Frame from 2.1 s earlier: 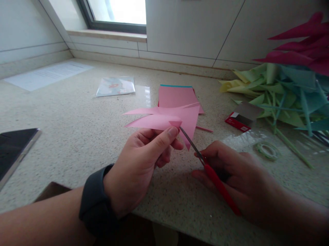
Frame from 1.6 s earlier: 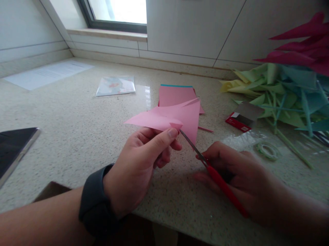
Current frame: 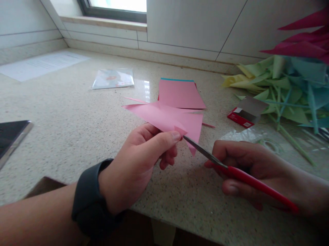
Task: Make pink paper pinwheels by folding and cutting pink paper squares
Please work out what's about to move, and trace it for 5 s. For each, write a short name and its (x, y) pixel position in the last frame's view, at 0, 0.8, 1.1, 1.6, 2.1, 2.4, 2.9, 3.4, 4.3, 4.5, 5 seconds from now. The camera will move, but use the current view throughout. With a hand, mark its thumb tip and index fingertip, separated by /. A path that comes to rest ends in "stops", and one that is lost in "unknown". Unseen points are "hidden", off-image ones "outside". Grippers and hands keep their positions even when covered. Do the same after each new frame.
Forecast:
pink paper square with diagonal cuts: (172, 119) (173, 120) (174, 120) (178, 122) (178, 123) (177, 124) (165, 133) (156, 142) (168, 165) (172, 170) (202, 142)
red-handled scissors: (229, 171) (232, 184) (237, 183) (257, 152) (250, 137) (251, 130) (250, 133) (247, 135) (244, 136) (246, 134) (252, 137)
left hand: (182, 132)/(177, 148) (183, 139)/(179, 148) (184, 140)/(179, 147) (192, 142)/(188, 143) (192, 149)/(191, 137) (184, 155)/(189, 139) (133, 159)/(139, 156) (133, 142)/(128, 118) (160, 220)/(170, 217) (165, 228)/(175, 221) (201, 161)/(194, 157)
right hand: (215, 196)/(228, 181) (218, 204)/(226, 189) (227, 213)/(231, 191) (251, 167)/(234, 157) (238, 144)/(227, 142) (237, 135)/(235, 139) (234, 137)/(234, 139) (230, 143)/(232, 140) (227, 146)/(231, 141) (228, 143)/(231, 139) (236, 143)/(232, 139)

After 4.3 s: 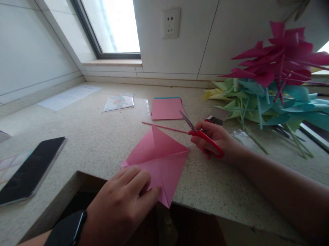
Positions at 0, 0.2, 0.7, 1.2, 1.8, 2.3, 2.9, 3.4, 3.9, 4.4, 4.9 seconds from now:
pink paper square with diagonal cuts: (156, 159) (157, 161) (173, 140) (175, 132) (177, 133) (177, 136) (176, 138) (174, 138) (174, 140) (173, 140) (165, 132)
red-handled scissors: (199, 135) (200, 133) (201, 134) (191, 136) (191, 135) (193, 134) (191, 134) (191, 135) (191, 137) (191, 137) (193, 156)
left hand: (149, 193)/(157, 193) (151, 194)/(159, 194) (169, 150)/(170, 151) (173, 142)/(172, 142) (176, 147)/(174, 146) (176, 145)/(165, 137) (177, 148)/(174, 153) (178, 148)/(174, 157) (177, 148)/(171, 162) (175, 145)/(169, 159) (163, 132)/(166, 135)
right hand: (188, 141)/(195, 139) (188, 139)/(195, 138) (189, 138)/(193, 137) (177, 149)/(185, 140) (175, 147)/(185, 135) (175, 144)/(184, 133) (176, 146)/(184, 135) (175, 147)/(184, 135) (175, 149)/(182, 136) (176, 149)/(184, 137) (181, 170)/(188, 163)

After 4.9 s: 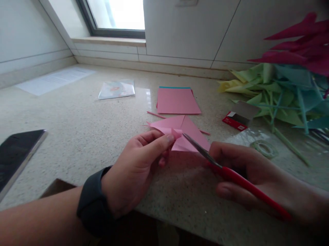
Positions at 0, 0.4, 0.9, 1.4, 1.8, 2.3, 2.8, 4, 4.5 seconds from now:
pink paper square with diagonal cuts: (181, 133) (179, 132) (179, 132) (179, 133) (177, 133) (176, 133) (176, 131) (171, 133) (172, 133)
red-handled scissors: (225, 172) (221, 174) (219, 175) (219, 174) (219, 175) (219, 175) (217, 178) (225, 179) (225, 177)
left hand: (182, 133)/(183, 137) (179, 133)/(182, 137) (181, 134)/(183, 140) (181, 134)/(182, 139) (182, 134)/(183, 141) (180, 134)/(179, 145) (182, 132)/(183, 140) (180, 137)/(173, 155) (180, 139)/(173, 157)
right hand: (208, 194)/(215, 179) (206, 195)/(213, 184) (204, 193)/(213, 183) (204, 193)/(214, 182) (205, 195)/(216, 184) (202, 189)/(212, 182) (199, 189)/(208, 183) (212, 201)/(218, 188) (216, 203)/(221, 186)

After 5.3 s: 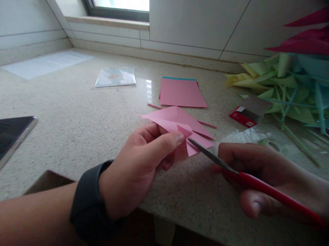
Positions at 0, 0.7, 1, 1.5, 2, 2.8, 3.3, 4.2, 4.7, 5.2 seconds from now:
pink paper square with diagonal cuts: (179, 125) (180, 126) (180, 127) (186, 133) (191, 137) (194, 132) (197, 132) (201, 141) (188, 138) (182, 136)
red-handled scissors: (242, 178) (240, 177) (240, 177) (240, 180) (245, 192) (253, 172) (254, 165) (255, 139) (255, 135) (254, 134)
left hand: (187, 131)/(180, 147) (191, 133)/(182, 147) (190, 134)/(179, 147) (191, 137)/(180, 148) (189, 135)/(183, 152) (193, 142)/(189, 141) (191, 148)/(189, 138) (175, 144)/(176, 127) (139, 116)/(147, 103) (185, 182)/(188, 157)
right hand: (252, 218)/(228, 187) (241, 209)/(231, 188) (239, 206)/(231, 188) (239, 217)/(235, 192) (246, 235)/(235, 196) (247, 197)/(240, 178) (245, 187)/(233, 172) (242, 146)/(230, 145) (241, 142)/(229, 142) (239, 142)/(229, 141)

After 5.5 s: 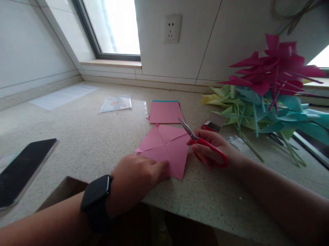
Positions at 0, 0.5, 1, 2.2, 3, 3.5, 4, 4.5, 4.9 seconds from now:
pink paper square with diagonal cuts: (164, 147) (167, 161) (167, 160) (170, 142) (170, 139) (168, 141) (167, 140) stops
red-handled scissors: (199, 141) (201, 140) (209, 131) (212, 144) (192, 142) (192, 141) (192, 139) (187, 141) (187, 141)
left hand: (165, 174)/(162, 168) (174, 225)/(164, 195) (161, 195)/(173, 185) (169, 162)/(178, 156) (171, 165)/(176, 156) (169, 152)/(169, 167) (173, 155)/(174, 164) (176, 159)/(175, 167) (175, 157)/(176, 163)
right hand: (189, 146)/(191, 146) (189, 146)/(193, 146) (197, 134)/(202, 139) (186, 159)/(199, 144) (175, 160)/(184, 142) (175, 158)/(184, 141) (175, 154)/(182, 140) (173, 156)/(180, 142) (172, 156)/(179, 142)

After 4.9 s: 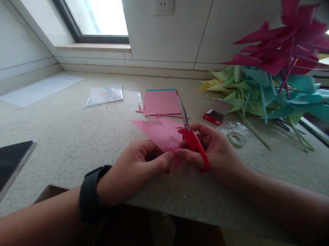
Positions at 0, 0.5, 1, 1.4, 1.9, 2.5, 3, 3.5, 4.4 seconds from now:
pink paper square with diagonal cuts: (163, 135) (162, 136) (166, 136) (160, 130) (159, 130) stops
red-handled scissors: (190, 134) (190, 135) (195, 136) (201, 158) (200, 158) stops
left hand: (176, 153)/(179, 160) (176, 155)/(178, 164) (173, 150)/(173, 159) (161, 139)/(161, 150) (159, 138)/(159, 149) stops
right hand: (173, 154)/(181, 136) (173, 159)/(181, 137) (183, 146)/(186, 141) (198, 171)/(202, 167) (197, 172)/(202, 168) (194, 170)/(201, 167) (196, 171)/(202, 168) (196, 173)/(200, 169) (192, 173)/(197, 169)

